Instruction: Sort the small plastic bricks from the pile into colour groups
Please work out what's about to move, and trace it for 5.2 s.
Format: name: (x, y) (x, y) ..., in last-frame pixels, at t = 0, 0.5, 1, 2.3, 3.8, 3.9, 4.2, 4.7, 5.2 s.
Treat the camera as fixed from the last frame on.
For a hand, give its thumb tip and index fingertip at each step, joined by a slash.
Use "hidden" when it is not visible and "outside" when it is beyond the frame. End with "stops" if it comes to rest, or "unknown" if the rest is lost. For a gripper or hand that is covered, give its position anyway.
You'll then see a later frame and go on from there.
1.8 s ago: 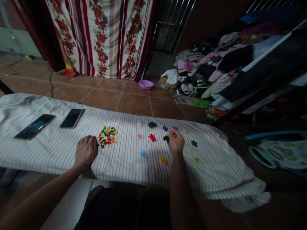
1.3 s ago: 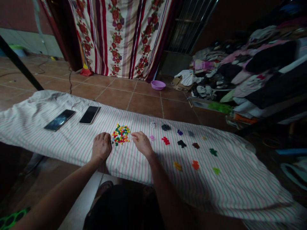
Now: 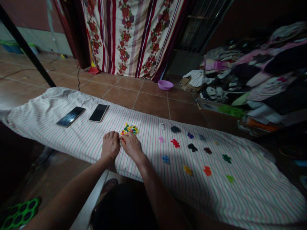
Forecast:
small brown brick: hidden hidden hidden (141, 138) (139, 152) (139, 152) (141, 152) (165, 148) (186, 153)
right hand: (122, 140)/(120, 139) (120, 143)/(118, 141) (120, 142)/(118, 142) (141, 140)/(139, 138) (140, 153)/(137, 151) (140, 154)/(137, 153) (141, 154)/(140, 153) (166, 152)/(163, 148) (188, 157)/(183, 152)

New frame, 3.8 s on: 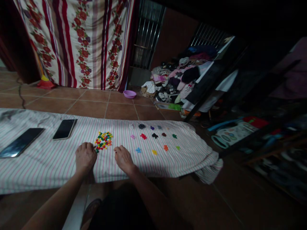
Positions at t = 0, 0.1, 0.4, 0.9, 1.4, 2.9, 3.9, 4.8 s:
small brown brick: (116, 152) (116, 152) (118, 151) (136, 141) (150, 140) (163, 135) hidden hidden
right hand: (117, 152)/(114, 152) (117, 154)/(114, 154) (118, 153)/(117, 153) (138, 144)/(134, 142) (152, 142)/(149, 140) (165, 137)/(163, 134) (163, 131)/(160, 130) (104, 139)/(99, 140)

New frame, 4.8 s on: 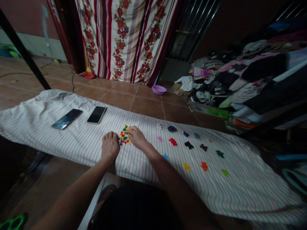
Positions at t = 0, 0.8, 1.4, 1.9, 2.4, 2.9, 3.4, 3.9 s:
small tan brick: hidden hidden (129, 127) (140, 130) (169, 135) (194, 140) (216, 145) (217, 143)
right hand: (128, 134)/(124, 133) (123, 131)/(122, 132) (130, 128)/(129, 129) (142, 134)/(139, 131) (170, 138)/(167, 135) unknown

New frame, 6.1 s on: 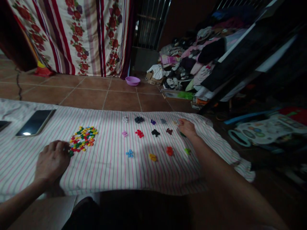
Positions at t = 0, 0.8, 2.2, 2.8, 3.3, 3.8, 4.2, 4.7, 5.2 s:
small light blue brick: hidden hidden hidden hidden (72, 142) (93, 138) (115, 139) (131, 147) (130, 148)
right hand: (180, 125)/(178, 121) (101, 126)/(96, 128) (80, 142)/(75, 141) (73, 146)/(72, 145) (74, 142)/(72, 142) (95, 139)/(94, 141) (116, 140)/(115, 143) (134, 148)/(130, 148) (136, 152)/(128, 149)

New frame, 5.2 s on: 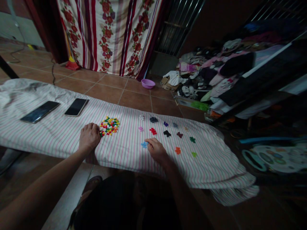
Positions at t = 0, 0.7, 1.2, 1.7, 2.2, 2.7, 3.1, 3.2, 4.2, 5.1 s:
right hand: (150, 145)/(143, 142) (143, 147)/(140, 142) (142, 146)/(139, 142) (141, 146)/(139, 144) (144, 148)/(139, 144) (142, 146)/(140, 143) (127, 136)/(126, 136) (120, 134)/(117, 135) (103, 127)/(100, 128) (104, 125)/(102, 126)

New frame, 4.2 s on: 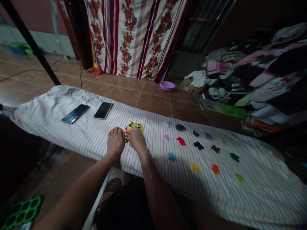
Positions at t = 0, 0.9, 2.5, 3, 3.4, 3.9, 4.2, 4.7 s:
small tan brick: hidden (128, 130) (168, 137) (212, 146) (227, 147) (227, 144) (224, 143) hidden
right hand: (128, 133)/(124, 133) (129, 131)/(127, 131) (170, 139)/(168, 136) (213, 147)/(210, 145) (234, 151)/(229, 148) (233, 148)/(228, 146) (231, 147)/(226, 144) (229, 144)/(224, 142)

